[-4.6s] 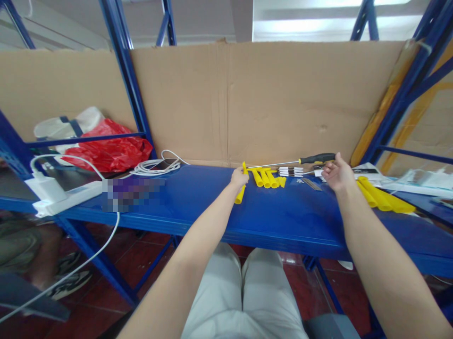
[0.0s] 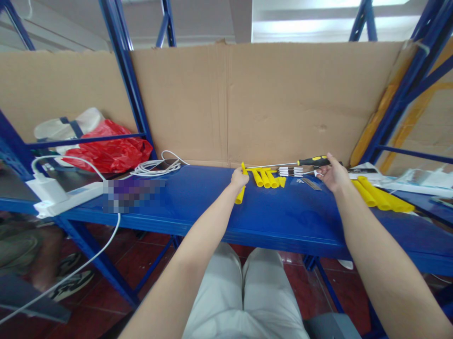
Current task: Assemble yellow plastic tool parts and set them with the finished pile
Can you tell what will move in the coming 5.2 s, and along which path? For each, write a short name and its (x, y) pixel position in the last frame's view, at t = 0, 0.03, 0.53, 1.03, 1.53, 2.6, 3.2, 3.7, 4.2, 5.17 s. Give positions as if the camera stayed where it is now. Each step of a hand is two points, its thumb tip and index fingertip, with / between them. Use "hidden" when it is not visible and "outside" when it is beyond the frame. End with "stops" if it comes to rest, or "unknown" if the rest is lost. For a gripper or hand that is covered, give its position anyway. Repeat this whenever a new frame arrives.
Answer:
black and yellow screwdriver: (298, 163) (298, 163) (303, 165) (295, 172) (287, 180) (271, 189) (268, 188) stops
yellow plastic scraper: (242, 186) (242, 186) (243, 185) (243, 185) (246, 183) (257, 186) (260, 187) (260, 188) (258, 186) (235, 172)
black and white packaging card: hidden hidden hidden hidden hidden hidden hidden hidden (300, 152) (266, 166)
left hand: (252, 176)/(247, 170) (252, 176)/(247, 170) (253, 175)/(250, 170) (249, 176)/(245, 169) (249, 179)/(248, 167) (261, 182)/(259, 171) (265, 181)/(262, 171) (266, 182)/(265, 173) (264, 182)/(261, 170) (231, 162)/(229, 162)
right hand: (323, 149)/(326, 161) (324, 149)/(326, 161) (332, 156)/(330, 159) unknown

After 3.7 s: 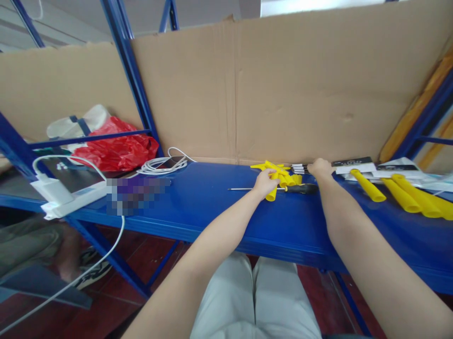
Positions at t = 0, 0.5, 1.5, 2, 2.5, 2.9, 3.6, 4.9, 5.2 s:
yellow plastic scraper: (273, 187) (270, 186) (245, 170) (252, 168) (276, 178) (283, 183) (287, 187) stops
black and white packaging card: hidden (318, 147) (281, 163) (273, 163) (270, 166) (275, 161) (272, 162) (270, 175) (271, 175)
left hand: (279, 181)/(278, 171) (277, 181)/(273, 168) (240, 159)/(238, 159) (248, 159)/(248, 159) (270, 156)/(271, 157) (268, 163)/(271, 162) (268, 162)/(267, 162) (268, 174)/(266, 169) (270, 172)/(266, 172)
right hand: (309, 166)/(313, 165) (321, 147)/(331, 140) (287, 165)/(291, 165) (279, 166)/(286, 166) (276, 166)/(283, 168) (279, 162)/(285, 164) (282, 164)/(285, 164) (281, 173)/(284, 164) (280, 172)/(283, 165)

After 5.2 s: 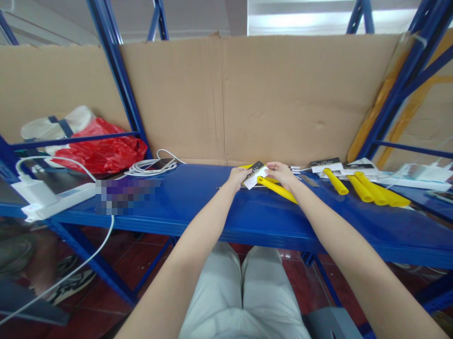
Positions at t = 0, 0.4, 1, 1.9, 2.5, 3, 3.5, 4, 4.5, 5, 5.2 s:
yellow plastic scraper: (272, 186) (268, 184) (263, 178) (264, 179) (278, 176) (322, 167) (329, 171) (335, 177) (331, 183) stops
black and white packaging card: (256, 174) (253, 171) (248, 170) (250, 168) (269, 156) (329, 147) (330, 159) (328, 165) (320, 169) stops
left hand: (255, 171)/(251, 171) (250, 165)/(246, 167) (246, 166)/(242, 166) (243, 166)/(241, 165) (243, 167)/(240, 162) (248, 171)/(248, 162) (250, 174)/(252, 166) (252, 175)/(254, 167) stops
right hand: (264, 171)/(266, 165) (257, 172)/(262, 165) (254, 178)/(252, 178) (256, 179)/(250, 178) (272, 169)/(265, 164) (311, 169)/(315, 156) (317, 173)/(321, 168) (333, 171)/(329, 170) (329, 174)/(329, 172) unknown

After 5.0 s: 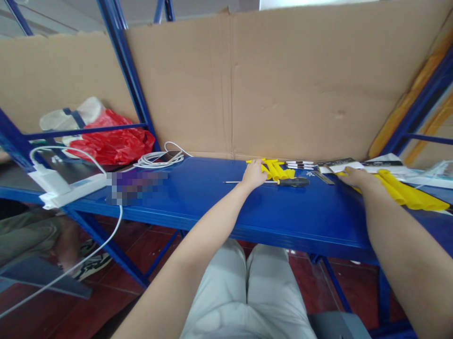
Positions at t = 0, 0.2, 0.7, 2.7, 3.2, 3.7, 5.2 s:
yellow plastic scraper: (350, 182) (351, 183) (362, 178) (365, 182) stops
black and white packaging card: (337, 166) (337, 167) (345, 165) stops
yellow plastic scraper: (264, 169) (264, 169) (264, 170) (252, 149) (245, 144) (255, 156) (259, 176)
flat metal scraper blade: hidden hidden hidden hidden hidden (321, 171) (282, 167)
left hand: (263, 172)/(265, 164) (263, 172)/(266, 164) (263, 174)/(265, 167) (253, 157)/(250, 153) (249, 153)/(244, 144) (256, 158)/(255, 149) (274, 175)/(272, 171)

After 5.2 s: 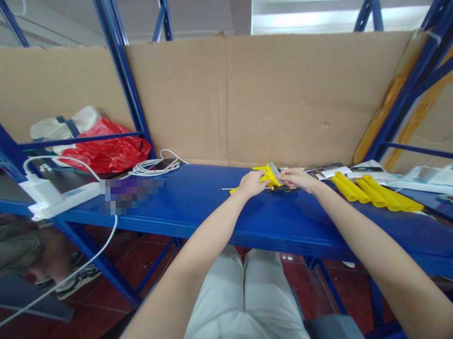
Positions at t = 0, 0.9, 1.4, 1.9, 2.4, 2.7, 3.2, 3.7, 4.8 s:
left hand: (268, 181)/(266, 177) (264, 181)/(274, 173) (266, 180)/(274, 171) (266, 180)/(274, 171) (267, 181)/(274, 174) stops
right hand: (271, 176)/(282, 178) (270, 181)/(280, 180) (274, 170)/(282, 175) (307, 175)/(300, 173) (298, 179)/(291, 179) (289, 180)/(285, 181) (290, 184)/(282, 183) (288, 185)/(278, 184) (289, 186)/(290, 189)

